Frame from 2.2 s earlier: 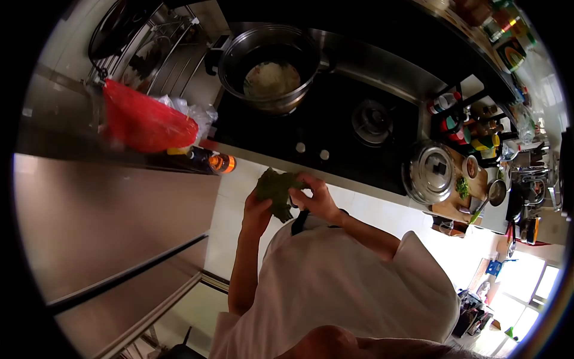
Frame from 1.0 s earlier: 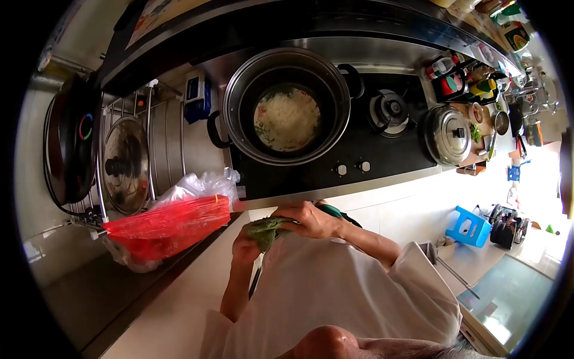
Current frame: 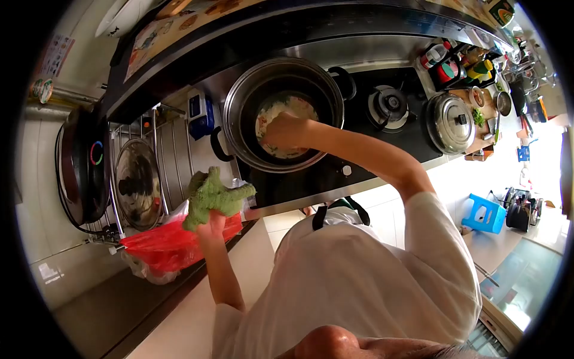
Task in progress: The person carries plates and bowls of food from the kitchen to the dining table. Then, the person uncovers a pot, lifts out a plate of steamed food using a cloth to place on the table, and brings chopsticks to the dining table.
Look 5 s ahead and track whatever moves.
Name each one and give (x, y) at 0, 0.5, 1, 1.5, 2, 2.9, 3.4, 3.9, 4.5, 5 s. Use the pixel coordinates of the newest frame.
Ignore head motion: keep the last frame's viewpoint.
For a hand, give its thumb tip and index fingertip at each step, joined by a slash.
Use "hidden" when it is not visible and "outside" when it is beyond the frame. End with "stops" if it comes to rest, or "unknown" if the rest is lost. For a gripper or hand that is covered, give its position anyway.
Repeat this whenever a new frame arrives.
green cloth: (213, 197) (208, 212) (212, 211) (237, 207) (248, 151) (267, 139) (269, 145) (271, 146) (269, 144) (279, 139)
floral plate of white rice: (287, 125) (289, 125) (292, 118) (297, 119) (297, 119) (297, 119) (296, 117) (295, 118) (296, 116) (289, 114)
left hand: (189, 200)/(200, 180) (190, 217)/(197, 199) (194, 216)/(199, 198) (214, 204)/(228, 189) (234, 127)/(237, 125) (257, 119)/(260, 121) (254, 121)/(251, 124) (262, 121)/(255, 125) (260, 124)/(255, 129) (252, 136)/(257, 132)
right hand: (282, 143)/(276, 143) (274, 146)/(270, 144) (281, 143)/(272, 138) (253, 231)/(237, 189) (261, 154)/(257, 131) (265, 130)/(261, 126) (265, 130)/(263, 127) (264, 128)/(263, 123) (269, 133)/(270, 131) (327, 92)/(322, 80)

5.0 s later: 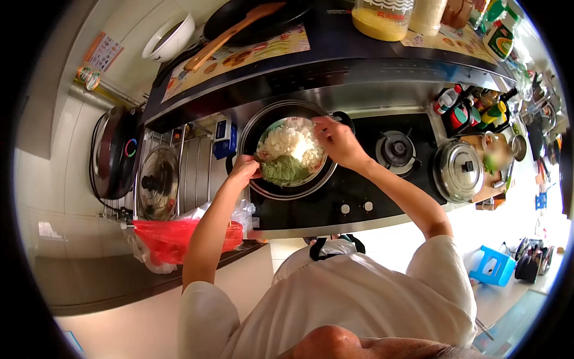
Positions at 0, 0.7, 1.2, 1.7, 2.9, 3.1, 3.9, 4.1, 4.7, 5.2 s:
green cloth: (283, 171) (248, 205) (251, 264) (283, 266) (287, 261) (291, 253) (293, 256) (292, 267) outside outside
floral plate of white rice: (291, 150) (270, 172) (256, 234) (277, 240) (277, 228) (277, 228) (283, 232) (282, 244) outside outside
left hand: (260, 165)/(264, 161) (234, 193)/(238, 190) (231, 250)/(234, 248) (266, 260)/(268, 258) (293, 260)/(287, 256) (295, 253)/(297, 247) (294, 252)/(294, 249) (294, 262)/(293, 258) outside outside
right hand: (317, 134)/(315, 124) (262, 246)/(258, 241) (265, 290)/(259, 287) (300, 281)/(294, 278) (300, 265)/(299, 262) (292, 264)/(292, 262) (298, 268)/(298, 266) (296, 277)/(296, 275) outside outside

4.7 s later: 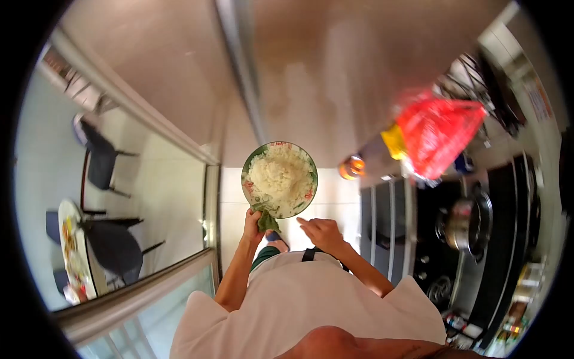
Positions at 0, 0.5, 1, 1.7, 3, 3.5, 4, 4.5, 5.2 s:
green cloth: (265, 218) (150, 234) (105, 211) (76, 208) (77, 208) (71, 211) (74, 204) (87, 215) (111, 224)
floral plate of white rice: (280, 180) (133, 202) (93, 189) (64, 198) (70, 217) stops
left hand: (263, 213)/(266, 203) (146, 232)/(148, 222) (103, 213)/(105, 208) (75, 208)/(76, 207) (77, 210)/(78, 210) (77, 213)/(77, 213) (74, 202)/(75, 202) (86, 217)/(87, 216) (97, 225)/(99, 224)
right hand: (304, 228)/(300, 220) (167, 201)/(162, 196) (98, 175)/(100, 175) (70, 190)/(74, 192) (66, 207)/(71, 207) (67, 206)/(70, 207) (74, 206)/(77, 205) (81, 223)/(85, 218) (95, 226)/(94, 237)

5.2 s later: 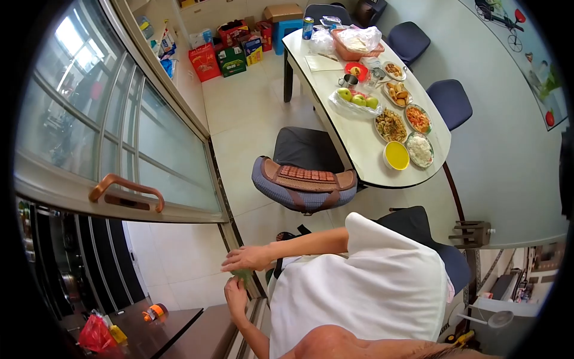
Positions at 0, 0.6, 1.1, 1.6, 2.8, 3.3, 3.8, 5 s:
green cloth: (242, 274) (201, 275) (158, 283) (131, 275) (76, 237) stops
left hand: (241, 279)/(239, 280) (177, 280)/(177, 278) (130, 289)/(134, 290) (107, 275)/(108, 276) (79, 193)/(80, 189) (77, 147)/(78, 145) (84, 119)/(85, 118) (86, 88)/(85, 91)
right hand: (252, 271)/(225, 269) (189, 269)/(191, 265) (135, 285)/(135, 283) (106, 275)/(102, 271) (82, 176)/(83, 175) (84, 125)/(84, 124) (85, 98)/(85, 98) (73, 82)/(73, 82)

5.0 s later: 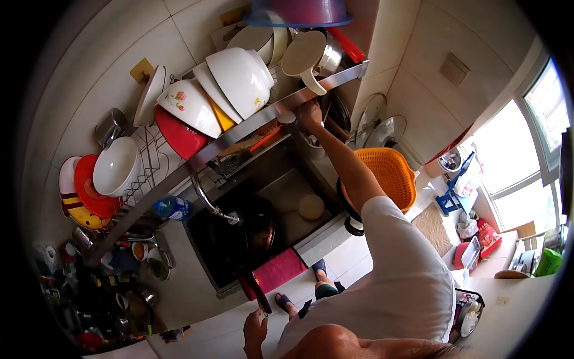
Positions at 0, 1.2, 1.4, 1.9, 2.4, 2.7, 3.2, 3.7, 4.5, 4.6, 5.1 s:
pair of wooden chopsticks: hidden hidden (234, 339) outside outside outside outside hidden hidden hidden hidden
left hand: (266, 320)/(260, 312) (259, 318)/(252, 310) (239, 336)/(228, 323) outside outside outside outside unknown
right hand: (303, 106)/(305, 103) (297, 178)/(287, 174) (235, 319)/(227, 319) outside outside outside outside outside unknown

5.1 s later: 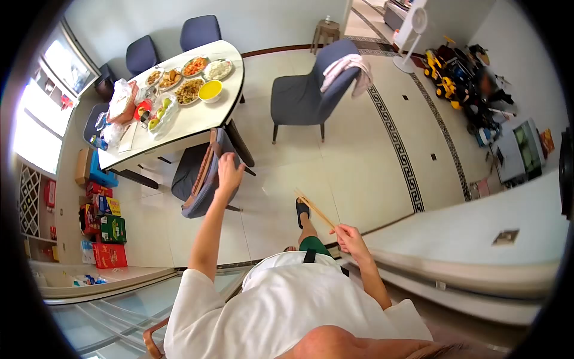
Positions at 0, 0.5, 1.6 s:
pair of wooden chopsticks: (317, 211) (320, 129) (236, 122)
gray chair with brown woven cushion: (203, 176) (207, 162) (197, 223)
left hand: (244, 166)/(235, 155) (224, 143)/(213, 126) (205, 257)/(204, 251)
right hand: (337, 228)/(332, 235) (337, 138)/(334, 146) (250, 126)/(248, 132)

